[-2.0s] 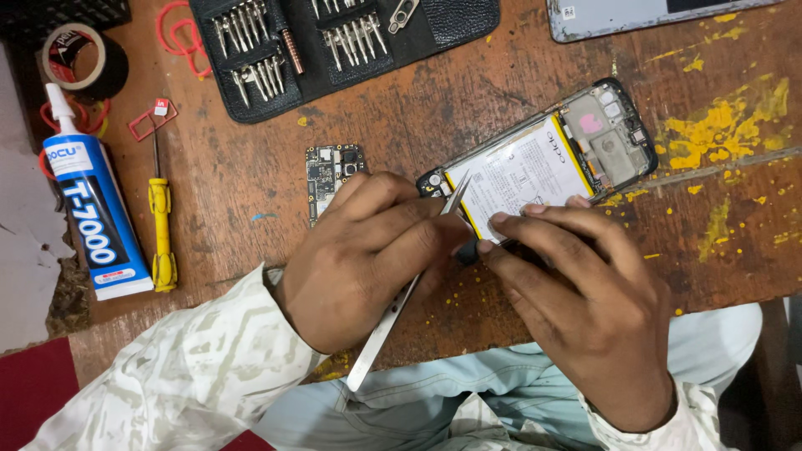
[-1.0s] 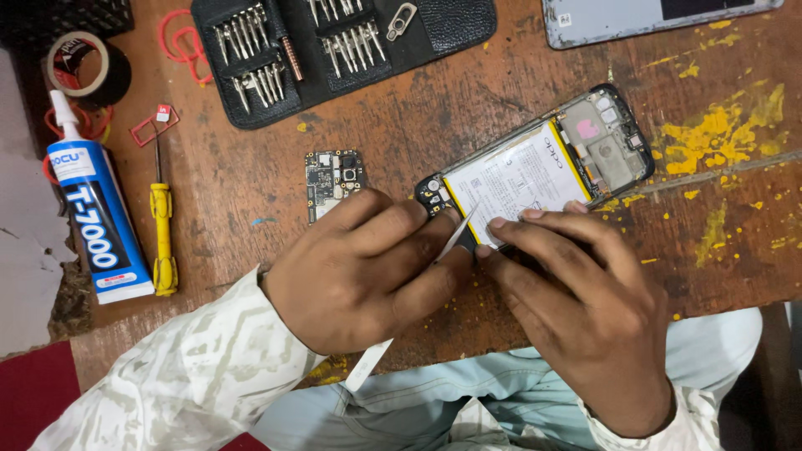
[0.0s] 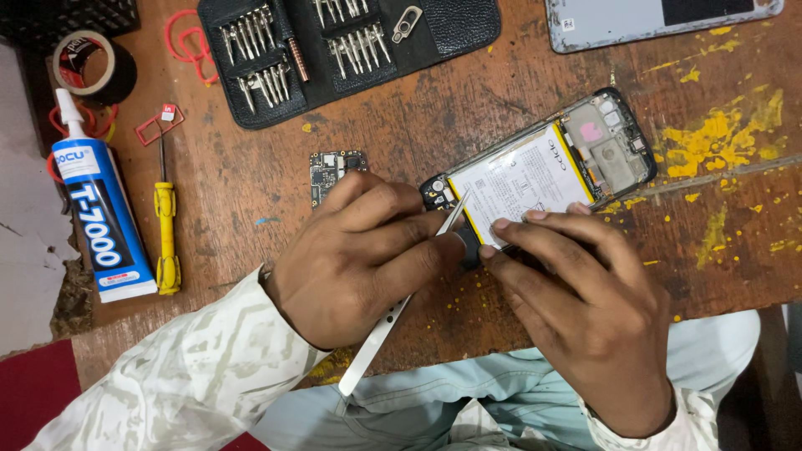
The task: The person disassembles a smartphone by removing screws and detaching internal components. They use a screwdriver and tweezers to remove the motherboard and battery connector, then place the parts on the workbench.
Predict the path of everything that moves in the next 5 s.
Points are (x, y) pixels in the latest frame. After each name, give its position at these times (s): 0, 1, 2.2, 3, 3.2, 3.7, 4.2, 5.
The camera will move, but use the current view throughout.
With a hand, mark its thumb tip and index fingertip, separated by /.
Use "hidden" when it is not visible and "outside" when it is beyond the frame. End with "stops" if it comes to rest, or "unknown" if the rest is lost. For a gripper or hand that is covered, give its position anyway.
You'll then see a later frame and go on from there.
silver metal tweezers: (407, 294) (410, 299) (415, 265) stops
opened smartphone with white battery: (538, 178) (539, 177) (529, 179) (521, 183) (522, 183) (523, 177) (524, 172) (529, 171)
left hand: (427, 292)/(451, 240) (426, 295)/(456, 244) (456, 286)/(451, 200) (456, 293)/(432, 195) (456, 289)/(432, 197) (459, 293)/(427, 202) (461, 283)/(427, 208) (457, 277)/(429, 202)
right hand: (508, 281)/(498, 257) (507, 281)/(497, 256) (499, 281)/(499, 250) (492, 215)/(507, 199) (483, 215)/(504, 199) (483, 221)/(498, 199) (488, 228)/(507, 206) (511, 234)/(536, 216)

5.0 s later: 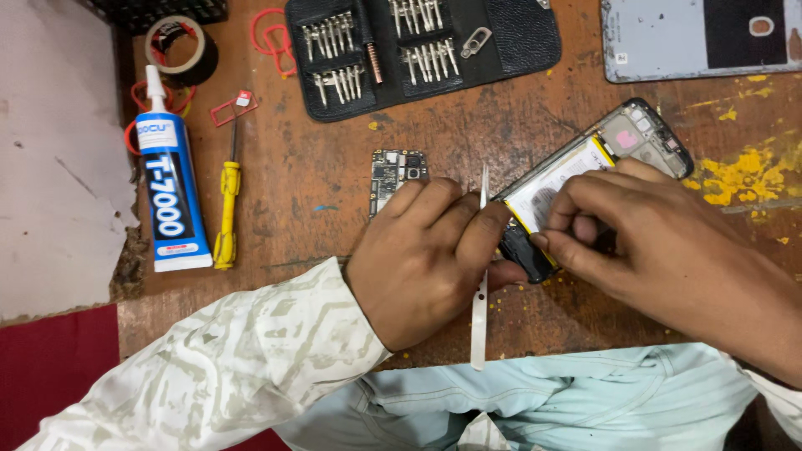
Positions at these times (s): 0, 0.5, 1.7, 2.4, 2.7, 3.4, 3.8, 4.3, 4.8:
right hand: (555, 249)/(578, 235) (540, 241)/(564, 224) (540, 235)/(559, 225) (532, 234)/(556, 222) (531, 236)/(558, 224) (538, 233)/(559, 225) (534, 242)/(556, 232) (543, 260)/(558, 243) (555, 267)/(572, 244)

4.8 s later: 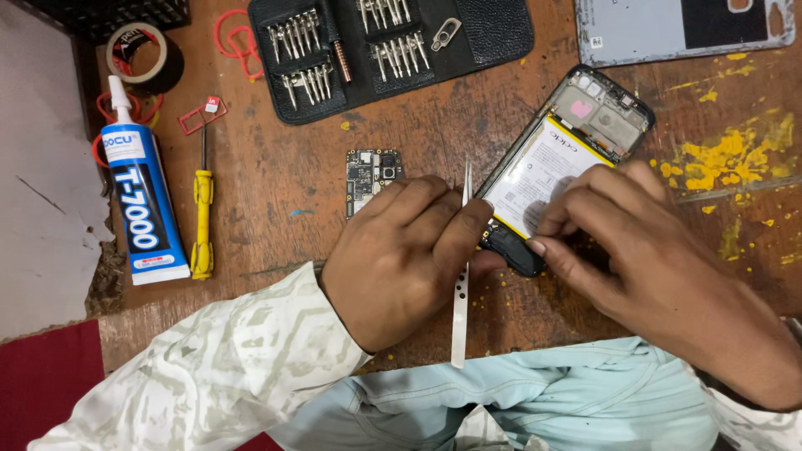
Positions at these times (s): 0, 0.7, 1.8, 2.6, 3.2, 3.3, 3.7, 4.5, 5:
silver metal tweezers: (464, 263) (461, 264) (464, 260) (513, 227) (503, 226) (508, 224) (485, 223) (465, 243) (442, 262)
opened smartphone with white battery: (559, 172) (560, 172) (563, 167) (572, 174) (568, 188) (573, 190) (572, 217) (583, 210) (574, 206)
left hand: (492, 269)/(480, 203) (491, 270)/(481, 202) (493, 262)/(485, 198) (550, 298)/(526, 155) (523, 301)/(538, 155) (535, 299)/(535, 152) (501, 261)/(522, 151) (496, 241)/(515, 179) (454, 255)/(492, 230)
right hand: (539, 256)/(556, 232) (582, 259)/(598, 241) (548, 298)/(552, 266) (561, 286)/(566, 265) (566, 277)/(573, 179) (568, 276)/(574, 159) (559, 274)/(586, 187) (547, 256)/(585, 198) (546, 262)/(576, 195)

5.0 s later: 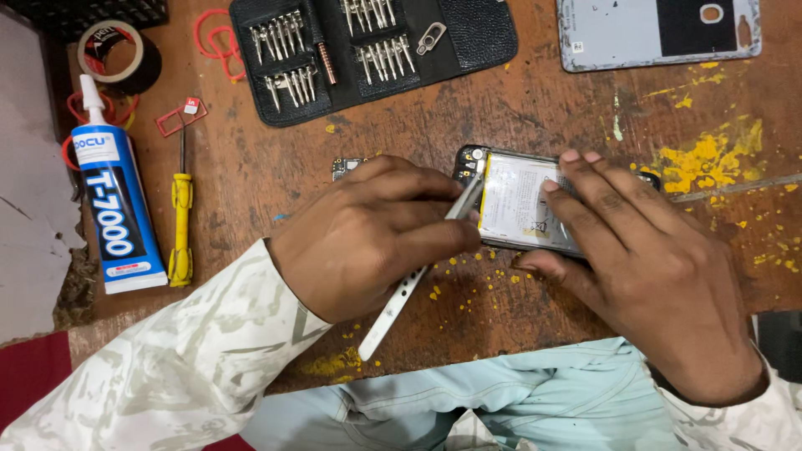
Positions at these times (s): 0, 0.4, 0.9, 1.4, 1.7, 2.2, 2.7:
silver metal tweezers: (425, 263) (448, 282) (452, 291) (437, 290) (430, 283) (443, 301) (432, 290)
left hand: (436, 256)/(472, 230) (442, 284)/(472, 256) (444, 297)/(468, 263) (433, 298)/(470, 267) (423, 291)/(465, 264) (435, 296)/(452, 271) (435, 290)/(465, 262)
right hand: (529, 261)/(556, 195) (521, 263)/(546, 194) (519, 246)/(523, 221) (524, 250)/(518, 225) (526, 251)/(518, 227) (536, 257)/(513, 231) (524, 255)/(517, 230)

